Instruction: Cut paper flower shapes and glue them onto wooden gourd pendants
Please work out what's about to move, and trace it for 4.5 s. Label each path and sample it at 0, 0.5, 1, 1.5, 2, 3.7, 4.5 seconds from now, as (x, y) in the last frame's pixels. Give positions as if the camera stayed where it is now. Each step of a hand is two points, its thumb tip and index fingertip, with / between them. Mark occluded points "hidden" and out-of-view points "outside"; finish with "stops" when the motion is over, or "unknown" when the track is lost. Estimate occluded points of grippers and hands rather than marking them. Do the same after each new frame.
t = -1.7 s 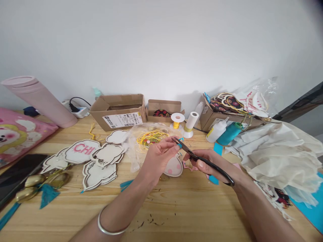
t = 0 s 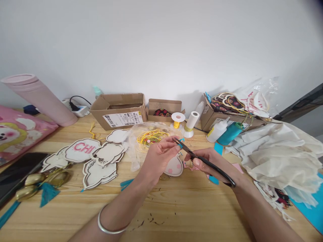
black scissors: (201, 160) (202, 160) (199, 158) (192, 158) (193, 158) hidden (198, 160)
left hand: (184, 146)/(186, 147) (183, 146)/(187, 147) (183, 144)/(184, 147) (178, 142)/(180, 145) (179, 143)/(181, 145) (181, 145)/(183, 146) (180, 147)/(184, 148)
right hand: (193, 161)/(198, 169) (191, 162)/(193, 172) (189, 158)/(184, 165) (183, 156)/(179, 164) (187, 158)/(179, 160) unknown

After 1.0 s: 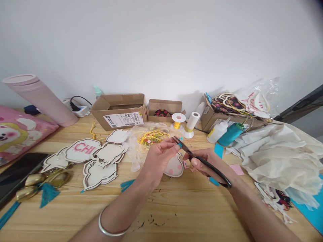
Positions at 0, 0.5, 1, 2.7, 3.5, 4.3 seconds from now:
black scissors: (199, 159) (192, 159) (193, 159) hidden (198, 161) (201, 162)
left hand: (183, 145)/(185, 147) (178, 143)/(180, 145) (180, 143)/(182, 145) (181, 145)/(184, 147) (181, 148)/(184, 149) (180, 151)/(183, 155)
right hand: (190, 159)/(185, 166) (183, 156)/(179, 164) (188, 159)/(179, 161) unknown

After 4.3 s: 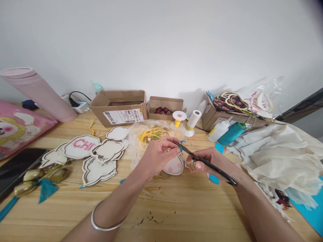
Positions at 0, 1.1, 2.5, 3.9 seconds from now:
black scissors: (202, 161) (202, 162) (203, 162) (208, 154)
small teal paper flower: (181, 147) (182, 149) (182, 149) (189, 155)
left hand: (181, 150)/(183, 153) (182, 151)/(183, 156) (182, 151)/(185, 155) (189, 155)/(194, 160)
right hand: (193, 164)/(188, 168) (196, 168)/(188, 169) (201, 170)/(190, 170) (191, 157)/(192, 145)

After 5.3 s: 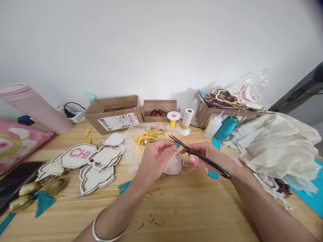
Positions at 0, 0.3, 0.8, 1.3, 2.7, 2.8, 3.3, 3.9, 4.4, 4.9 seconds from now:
black scissors: (198, 155) (199, 156) (198, 157) (199, 157) (204, 144) (216, 147) (232, 166) (238, 163) stops
small teal paper flower: (178, 145) (178, 146) (178, 146) (178, 147) (179, 148) (178, 147) (179, 150) (150, 138) stops
left hand: (179, 145)/(180, 147) (179, 147)/(178, 149) (180, 146)/(179, 150) (179, 147)/(179, 150) (181, 149)/(180, 149) (181, 148)/(179, 148) (180, 150)/(179, 151) (151, 138)/(146, 145) (150, 136)/(150, 139) (165, 157)/(166, 154)
right hand: (187, 159)/(184, 161) (187, 161)/(183, 161) (187, 162)/(183, 161) (187, 162)/(183, 161) (198, 146)/(196, 138) (209, 149)/(205, 142) (224, 154)/(216, 147) (185, 147)/(183, 151) (196, 137)/(192, 138) (195, 162)/(192, 157)

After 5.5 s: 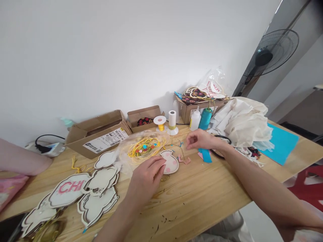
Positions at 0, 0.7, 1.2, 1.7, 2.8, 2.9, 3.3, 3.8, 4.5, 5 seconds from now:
small teal paper flower: hidden hidden hidden hidden hidden hidden (196, 142) (170, 161) (169, 163) (168, 164)
left hand: (163, 167)/(168, 163) (166, 169)/(171, 167) (169, 174)/(164, 151) (169, 172)/(161, 149) (168, 174)/(163, 153) (168, 174)/(163, 154) (169, 174)/(163, 154) (168, 169)/(162, 154) (176, 180)/(171, 166) (176, 179)/(171, 169)
right hand: (184, 150)/(188, 148) (179, 145)/(177, 144) (227, 141)/(226, 144) (202, 152)/(198, 149) (202, 150)/(202, 150) (202, 150)/(202, 151) (192, 141)/(195, 140) (170, 158)/(171, 160) (172, 158)/(172, 160) (194, 137)/(203, 144)

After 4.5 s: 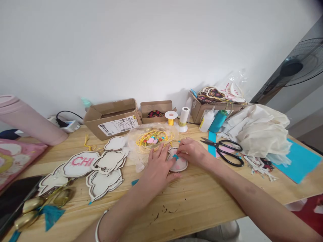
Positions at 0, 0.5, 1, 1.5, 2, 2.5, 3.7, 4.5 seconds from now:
pink paper scrap: (193, 158) (193, 158) (188, 158) (212, 150) hidden hidden hidden hidden
left hand: (180, 174)/(176, 160) (181, 173)/(176, 162) (178, 171)/(176, 161) (176, 168)/(174, 160) stops
right hand: (178, 153)/(177, 154) (206, 135)/(213, 144) (185, 155)/(180, 151) (213, 145)/(213, 149) (219, 150)/(215, 151) (189, 157)/(186, 160) (191, 137)/(188, 138) (182, 146)/(181, 150)

